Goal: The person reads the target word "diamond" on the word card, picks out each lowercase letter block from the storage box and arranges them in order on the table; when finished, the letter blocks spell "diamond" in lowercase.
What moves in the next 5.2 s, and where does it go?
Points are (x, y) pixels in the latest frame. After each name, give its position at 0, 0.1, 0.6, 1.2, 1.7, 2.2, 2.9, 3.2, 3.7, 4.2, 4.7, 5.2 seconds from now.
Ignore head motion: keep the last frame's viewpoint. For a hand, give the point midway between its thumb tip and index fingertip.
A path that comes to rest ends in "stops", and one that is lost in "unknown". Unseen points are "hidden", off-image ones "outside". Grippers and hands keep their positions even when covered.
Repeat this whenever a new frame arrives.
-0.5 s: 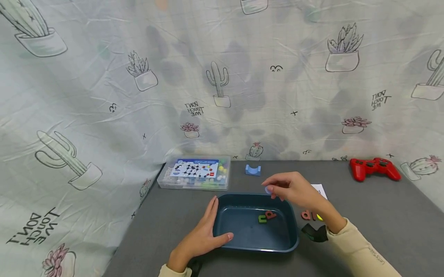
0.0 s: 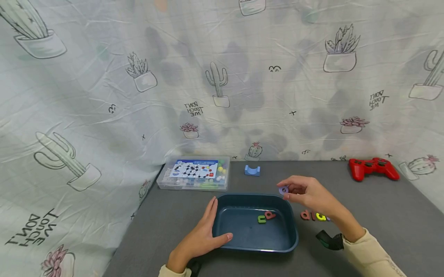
purple letter o block: (283, 190) (286, 190) (304, 195) (329, 202) (342, 206) (344, 215) stops
right hand: (279, 193) (283, 194) (301, 198) (326, 205) (341, 210) (343, 218) (343, 220) (342, 220) (344, 216) (342, 198) (325, 187) (288, 174)

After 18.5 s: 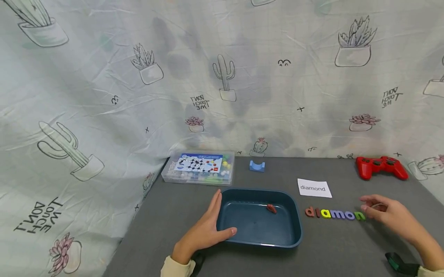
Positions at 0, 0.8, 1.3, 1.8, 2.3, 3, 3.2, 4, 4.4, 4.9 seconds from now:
red letter d block: (271, 209) (271, 209) (271, 209) (266, 210) (262, 211) (252, 213) (249, 207) stops
right hand: (360, 205) (305, 175) (262, 181) (252, 204) (246, 205) (248, 212) (245, 216) (243, 219) (242, 214) (242, 212)

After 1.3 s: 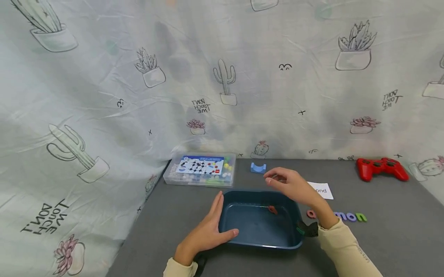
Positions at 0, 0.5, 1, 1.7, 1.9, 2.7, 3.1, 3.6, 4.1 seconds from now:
red letter d block: (273, 209) (268, 211) (264, 212) (255, 214) (252, 209) (251, 210) (251, 205) stops
right hand: (265, 182) (255, 205) (249, 206) (251, 213) (248, 217) (246, 220) (244, 215) (244, 214) (244, 211)

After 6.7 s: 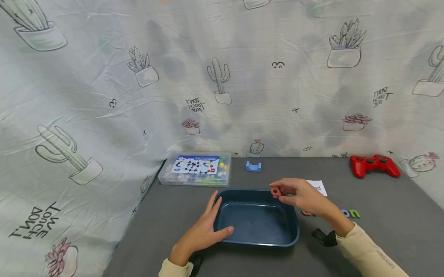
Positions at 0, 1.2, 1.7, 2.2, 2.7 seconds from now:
red letter d block: (275, 192) (300, 196) (303, 196) (305, 196) (313, 199)
right hand: (273, 194) (299, 197) (301, 199) (303, 196) (310, 197)

